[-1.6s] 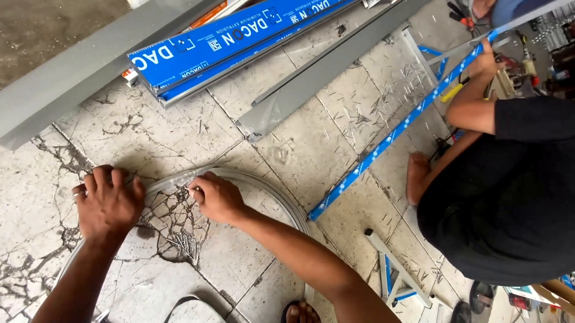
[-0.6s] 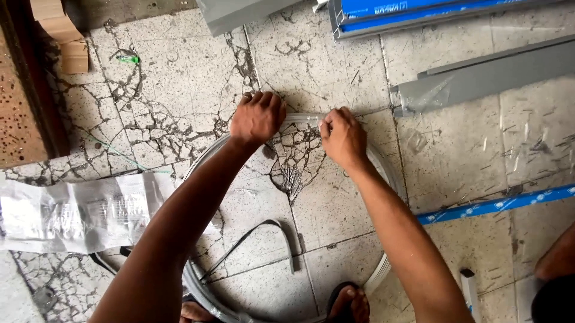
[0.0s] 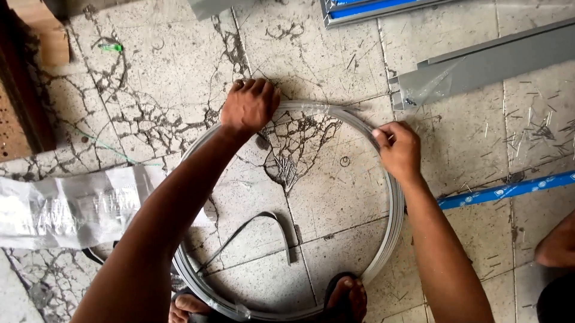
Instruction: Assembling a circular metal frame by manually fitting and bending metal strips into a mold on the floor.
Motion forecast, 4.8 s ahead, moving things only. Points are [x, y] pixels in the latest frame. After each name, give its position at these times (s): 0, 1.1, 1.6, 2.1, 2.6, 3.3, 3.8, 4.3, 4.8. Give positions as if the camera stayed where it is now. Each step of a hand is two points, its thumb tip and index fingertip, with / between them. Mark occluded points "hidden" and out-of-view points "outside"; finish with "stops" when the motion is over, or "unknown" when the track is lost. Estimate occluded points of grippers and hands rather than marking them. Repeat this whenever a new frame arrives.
coil of silver metal strips: [310, 108] [312, 109] [306, 107] [310, 106] [297, 103] [307, 107] [307, 107] [309, 110] [335, 150]
left hand: [281, 93]/[269, 99] [279, 91]/[267, 103] [279, 92]/[267, 104] [281, 89]/[267, 101] [276, 88]/[267, 93] [278, 93]/[268, 92] [284, 103]/[269, 100] [292, 119]/[277, 94] [280, 166]/[275, 164]
right hand: [373, 135]/[378, 135] [344, 116]/[346, 120] [331, 114]/[332, 117] [313, 150]/[314, 147] [334, 107]/[326, 98] [321, 113]/[322, 104] [323, 96]/[322, 98] [333, 102]/[331, 104] [376, 145]/[372, 139]

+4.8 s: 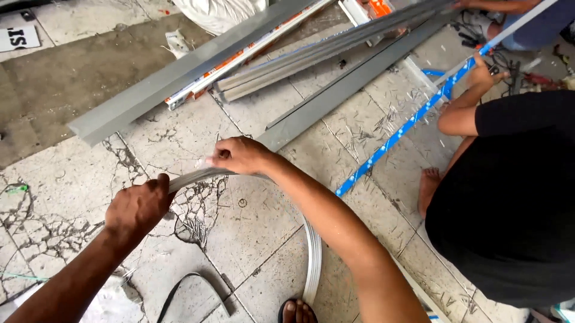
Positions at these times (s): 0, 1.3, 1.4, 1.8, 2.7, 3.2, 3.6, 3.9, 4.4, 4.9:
coil of silver metal strips: [196, 176] [214, 194] [214, 198] [211, 189] [219, 169] [223, 177] stops
piece of clear plastic wrap: hidden hidden hidden hidden [176, 261] [288, 169] [284, 166] [287, 160] [422, 196] hidden
left hand: [163, 201]/[161, 203] [153, 228]/[159, 228] [158, 225]/[158, 224] [150, 215]/[155, 212] [162, 189]/[157, 189] [175, 194]/[156, 191] [183, 194]/[164, 195] [183, 193]/[163, 195] [184, 191]/[163, 192] [187, 188]/[163, 180]
right hand: [213, 160]/[217, 161] [219, 179]/[227, 175] [221, 159]/[225, 158] [262, 247]/[255, 233] [194, 265]/[189, 272] [295, 172]/[296, 173] [279, 167]/[287, 166] [290, 164]/[297, 163] [426, 200]/[435, 203] [398, 179]/[415, 171]

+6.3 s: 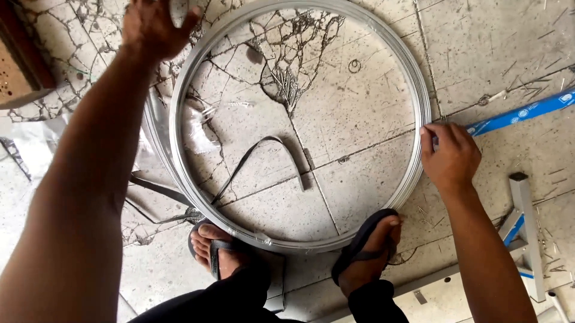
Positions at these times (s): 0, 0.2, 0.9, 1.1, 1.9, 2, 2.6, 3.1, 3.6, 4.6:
coil of silver metal strips: [328, 4] [344, 11] outside [336, 3] [394, 56] [391, 48] outside [310, 0] stops
small thin metal pin: hidden hidden hidden hidden [461, 153] [452, 123] [433, 120] [404, 74] [367, 18] [364, 18]
left hand: [207, 13]/outside [150, 32]/[118, 4] [192, 186]/[167, 175] [196, 183]/[171, 171] [192, 179]/[173, 167] [192, 178]/[172, 167] [165, 141]/[140, 130] [199, 92]/[189, 53] [244, 38]/outside [244, 36]/outside
right hand: [427, 125]/[428, 128] [431, 104]/[433, 105] [290, 250]/[290, 238] [280, 249]/[278, 232] [460, 162]/[463, 160] [463, 130]/[466, 132] [435, 127]/[448, 124] [430, 54]/[434, 48] [372, 22]/[376, 23] [369, 25]/[374, 26]

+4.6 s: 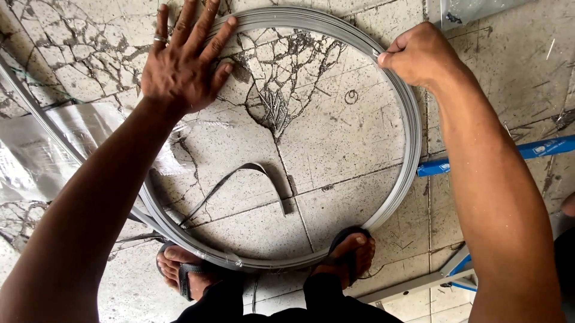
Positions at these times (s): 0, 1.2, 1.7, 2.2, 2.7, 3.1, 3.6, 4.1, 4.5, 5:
small thin metal pin: [376, 55] [414, 54] [392, 63] [385, 57] [377, 55] [376, 53] [395, 81] [375, 52] hidden hidden
right hand: [381, 64]/[386, 65] [413, 65]/[410, 46] [402, 60]/[410, 58] [393, 62]/[396, 58] [383, 62]/[388, 57] [379, 60]/[386, 54] [398, 84]/[404, 80] [378, 56]/[385, 56] [393, 70]/[401, 67] [430, 86]/[435, 88]

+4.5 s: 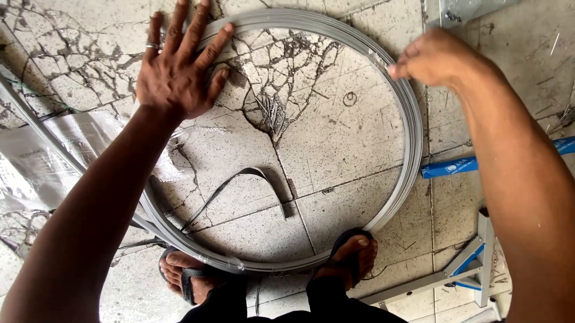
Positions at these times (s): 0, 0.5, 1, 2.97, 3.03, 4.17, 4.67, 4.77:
coil of silver metal strips: [314, 20] [314, 20] [278, 25] [230, 24] [246, 13] [188, 138] [191, 141] [192, 142]
left hand: [235, 68]/[231, 16] [233, 73]/[232, 22] [31, 139]/[40, 136] [156, 182]/[149, 171] [167, 176]/[156, 166] [131, 182]/[122, 182] [136, 180]/[124, 180] [137, 181]/[124, 180]
right hand: [390, 72]/[398, 67] [429, 86]/[435, 87] [440, 119]/[449, 108] unknown

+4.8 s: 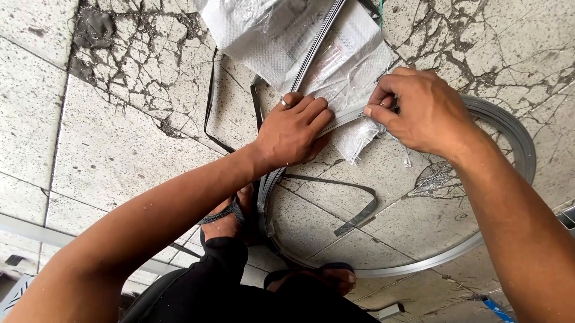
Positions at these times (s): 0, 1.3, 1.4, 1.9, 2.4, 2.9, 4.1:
coil of silver metal strips: [346, 117] [356, 109] [352, 108] [339, 116] [350, 108] [352, 109] [513, 139]
left hand: [331, 131]/[324, 119] [328, 135]/[326, 119] [330, 135]/[327, 119] [332, 133]/[330, 115] [332, 134]/[329, 115] [338, 131]/[332, 115] [396, 232]/[405, 195]
right hand: [368, 115]/[377, 111] [409, 104]/[419, 102] [391, 105]/[403, 107] [365, 109]/[385, 107] [385, 101]/[407, 105] [389, 101]/[412, 102] [461, 255]/[501, 238]

